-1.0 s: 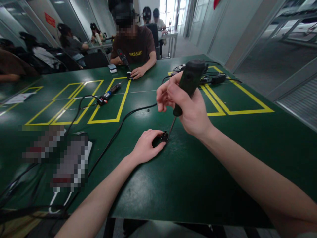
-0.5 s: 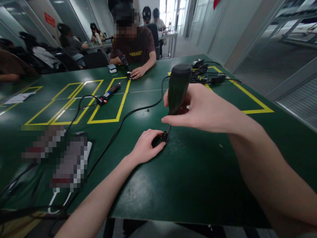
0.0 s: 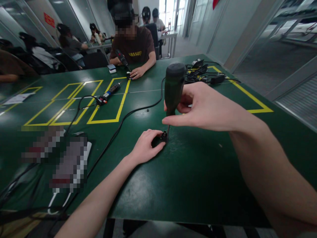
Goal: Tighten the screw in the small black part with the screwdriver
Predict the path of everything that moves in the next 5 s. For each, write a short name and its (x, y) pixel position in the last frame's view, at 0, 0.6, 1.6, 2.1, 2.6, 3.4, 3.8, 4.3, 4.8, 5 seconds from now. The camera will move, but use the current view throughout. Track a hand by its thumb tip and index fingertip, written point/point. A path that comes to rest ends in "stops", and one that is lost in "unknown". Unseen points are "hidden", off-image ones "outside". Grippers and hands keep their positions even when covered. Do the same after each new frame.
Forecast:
right hand: (164, 122)/(170, 117) (165, 121)/(172, 115) (161, 116)/(168, 110) (159, 114)/(165, 104) (161, 115)/(164, 108) (161, 117)/(165, 109) (161, 120)/(166, 112) (159, 118)/(166, 114) (162, 119)/(167, 115) (160, 118)/(168, 116)

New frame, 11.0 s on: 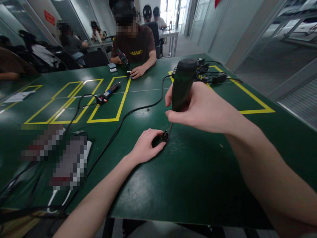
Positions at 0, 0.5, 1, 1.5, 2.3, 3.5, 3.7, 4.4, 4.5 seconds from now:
screwdriver with dark green and black handle: (180, 91) (180, 90) (177, 90) (173, 91) (180, 91) (178, 91) (177, 90) (177, 91) (175, 89)

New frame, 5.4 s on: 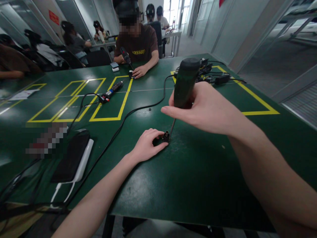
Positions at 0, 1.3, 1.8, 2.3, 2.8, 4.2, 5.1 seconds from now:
screwdriver with dark green and black handle: (183, 90) (185, 89) (184, 89) (184, 89) (184, 88) (192, 89) (185, 88)
left hand: (167, 143)/(165, 138) (117, 119)/(98, 114) (169, 143)/(168, 135) stops

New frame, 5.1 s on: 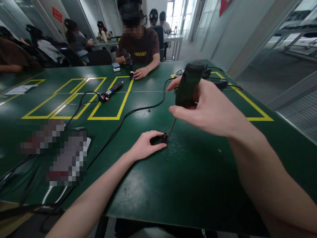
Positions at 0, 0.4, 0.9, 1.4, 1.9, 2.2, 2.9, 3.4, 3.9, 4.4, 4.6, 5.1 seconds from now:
right hand: (168, 112)/(167, 96) (165, 112)/(168, 102) (164, 114)/(166, 104) (165, 115)/(170, 105) (165, 116)/(168, 108) (162, 115)/(170, 109) (166, 117)/(169, 108) (164, 116)/(171, 109) (162, 116)/(171, 111) (162, 114)/(173, 113) (165, 118)/(169, 112) (164, 113)/(172, 112)

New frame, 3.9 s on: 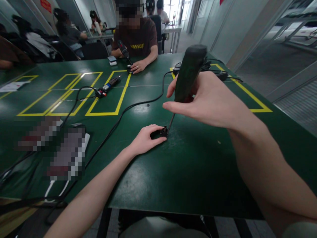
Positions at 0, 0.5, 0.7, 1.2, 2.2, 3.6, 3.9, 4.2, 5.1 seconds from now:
screwdriver with dark green and black handle: (186, 81) (181, 80) (182, 80) (182, 79) (289, 21) (180, 88) (179, 87) (175, 87) (178, 87)
left hand: (166, 139)/(166, 133) (166, 139)/(166, 134) (166, 139)/(166, 134) (166, 139)/(165, 133) (164, 144)/(161, 120) (165, 140)/(162, 135) stops
right hand: (162, 108)/(170, 103) (162, 106)/(172, 105) (165, 110)/(169, 104) (163, 106)/(171, 104) (198, 73)/(191, 82) (162, 115)/(167, 110) (161, 110)/(172, 102) (163, 108)/(164, 93) (161, 112)/(168, 107)

